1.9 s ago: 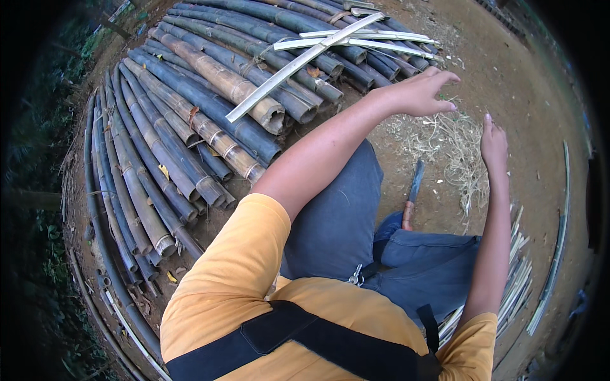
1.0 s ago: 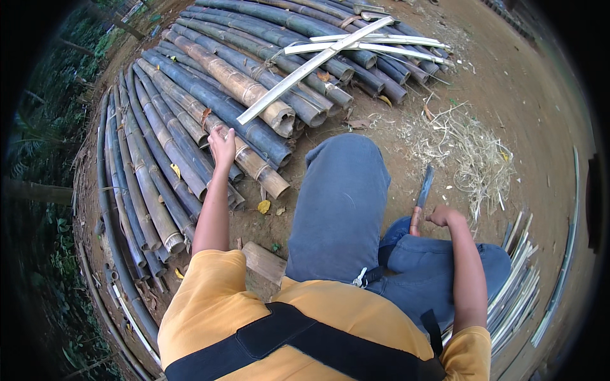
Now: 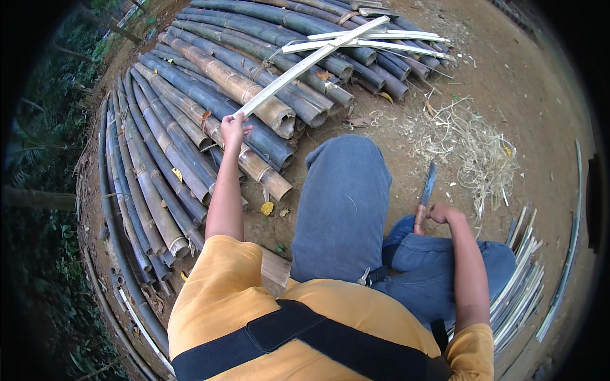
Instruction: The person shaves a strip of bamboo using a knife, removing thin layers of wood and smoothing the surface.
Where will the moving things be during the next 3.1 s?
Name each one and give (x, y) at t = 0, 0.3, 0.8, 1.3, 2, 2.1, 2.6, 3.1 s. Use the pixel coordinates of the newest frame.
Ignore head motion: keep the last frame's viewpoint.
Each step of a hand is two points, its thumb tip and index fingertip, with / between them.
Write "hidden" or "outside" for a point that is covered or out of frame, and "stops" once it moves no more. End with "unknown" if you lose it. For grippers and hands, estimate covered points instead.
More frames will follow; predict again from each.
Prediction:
long pale bamboo strip: (310, 61) (309, 54) (329, 40) (319, 40) (324, 45) stops
left hand: (241, 111)/(236, 115) (235, 87)/(231, 92) (268, 63)/(256, 63) (246, 64)/(246, 71) (230, 100)/(236, 108) (234, 103)/(238, 108) (275, 97)/(277, 99) (257, 93)/(250, 95)
right hand: (426, 216)/(432, 214) (424, 214)/(429, 213) (426, 209)/(429, 206) (428, 211)/(432, 207) (411, 209)/(414, 212) (414, 208)/(415, 212) stops

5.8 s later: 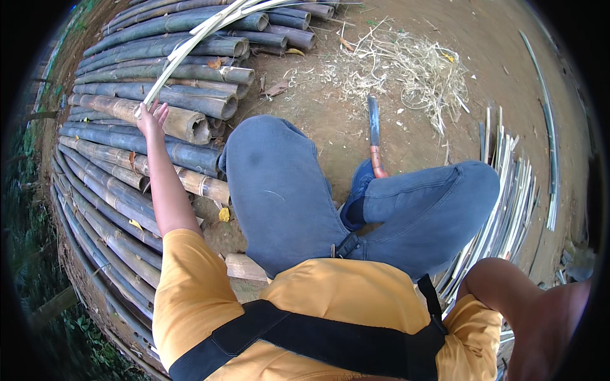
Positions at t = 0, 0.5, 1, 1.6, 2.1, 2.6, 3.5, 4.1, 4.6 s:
long pale bamboo strip: (189, 46) (176, 59) (182, 31) (188, 11) (233, 37) (241, 36) (352, 36) (316, 17) (337, 11)
left hand: (141, 104)/(149, 102) (140, 102)/(148, 100) (132, 77)/(134, 77) (141, 47)/(139, 51) (217, 100)/(215, 100) (236, 99)/(232, 96) (289, 54)/(290, 55) (257, 9)/outside outside

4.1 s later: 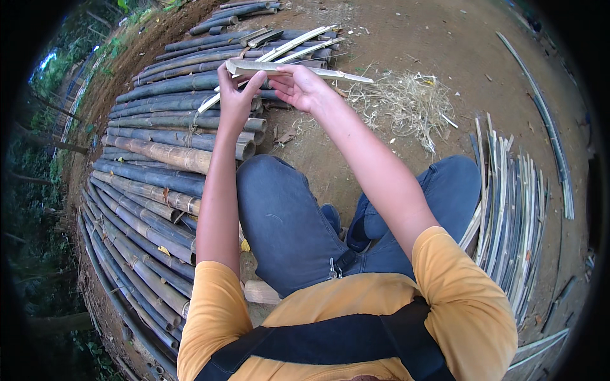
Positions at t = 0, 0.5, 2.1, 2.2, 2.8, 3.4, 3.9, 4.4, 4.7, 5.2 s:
long pale bamboo strip: (300, 71) (308, 71) (268, 86) (265, 85) (260, 85) (259, 85) (257, 85) (261, 86) (255, 88) (243, 94)
knife with wooden handle: (372, 164) (372, 164) (330, 102) (337, 98) (332, 97) (337, 98) (335, 96) (344, 96) (341, 99) (326, 105)
left hand: (259, 70)/(243, 60) (270, 29)/(266, 40) (206, 81)/(211, 81) (214, 79)/(215, 80) (200, 77)/(207, 78) (199, 77)/(204, 77) (201, 77)/(208, 79) (202, 73)/(208, 75) (187, 81)/(190, 84) (180, 86)/(186, 87)
right hand: (280, 68)/(274, 72) (371, 155)/(375, 154) (345, 125)/(346, 122) (352, 119)/(354, 117) (350, 117)/(352, 117) (354, 119)/(355, 117) (355, 118)/(356, 115) (360, 113)/(363, 113) (358, 118)/(362, 117) (348, 124)/(350, 120)

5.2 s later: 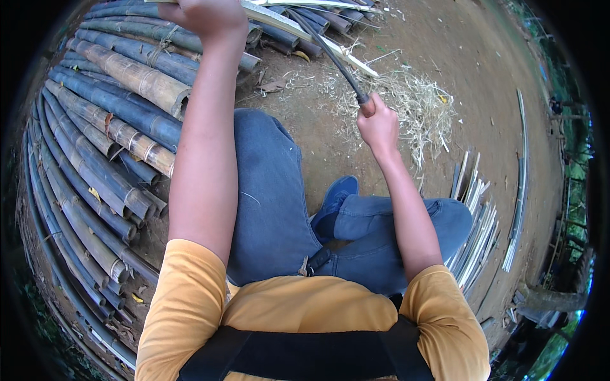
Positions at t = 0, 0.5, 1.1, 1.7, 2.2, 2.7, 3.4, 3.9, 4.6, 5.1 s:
long pale bamboo strip: (272, 18) (276, 15) (267, 17) (270, 19) (277, 13) (273, 13) (265, 18) (269, 17) (258, 20) (256, 21)
right hand: (364, 110)/(367, 105) (369, 106)/(372, 106) (369, 111)/(373, 108) (366, 114)/(369, 110) (370, 116)/(371, 116) (371, 117)/(372, 110) (364, 116)/(364, 118) (371, 112)/(372, 110) (359, 113)/(360, 110) (363, 115)/(365, 113)

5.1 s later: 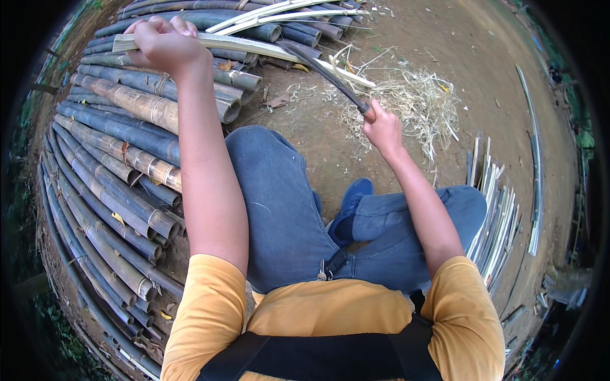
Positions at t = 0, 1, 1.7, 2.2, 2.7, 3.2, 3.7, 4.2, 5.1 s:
long pale bamboo strip: (246, 45) (247, 43) (250, 49) (251, 49) (263, 49) (260, 39) (264, 10) (327, 11) (253, 42)
knife with wooden handle: (345, 90) (359, 93) (369, 94) (367, 94) (381, 103) (421, 101) (414, 106) (407, 110) (365, 122)
left hand: (154, 24)/(146, 24) (132, 17)/(149, 21) (148, 30)/(153, 39) (148, 29)/(151, 42) (145, 30)/(146, 38) (119, 7)/(122, 19) unknown
right hand: (365, 116)/(368, 115) (373, 115)/(375, 109) (379, 116)/(382, 114) (378, 117)/(379, 112) (388, 119)/(391, 123) (423, 99)/(429, 101) (406, 115)/(409, 117) (398, 118)/(398, 121) (371, 139)/(374, 142)

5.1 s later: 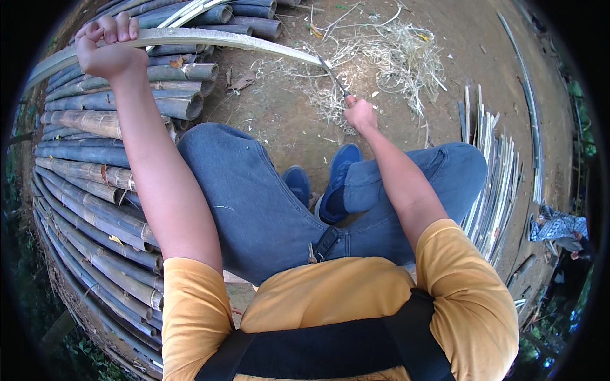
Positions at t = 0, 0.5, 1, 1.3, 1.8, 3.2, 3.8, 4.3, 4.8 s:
long pale bamboo strip: (181, 36) (206, 30) (190, 30) stops
left hand: (100, 33)/(99, 40) (110, 24)/(109, 26) (111, 26)/(107, 26) (110, 26)/(107, 28) (111, 22)/(109, 32) (104, 28)/(103, 34) (90, 22)/(103, 10) (88, 25)/(98, 20) (96, 26)/(101, 26)

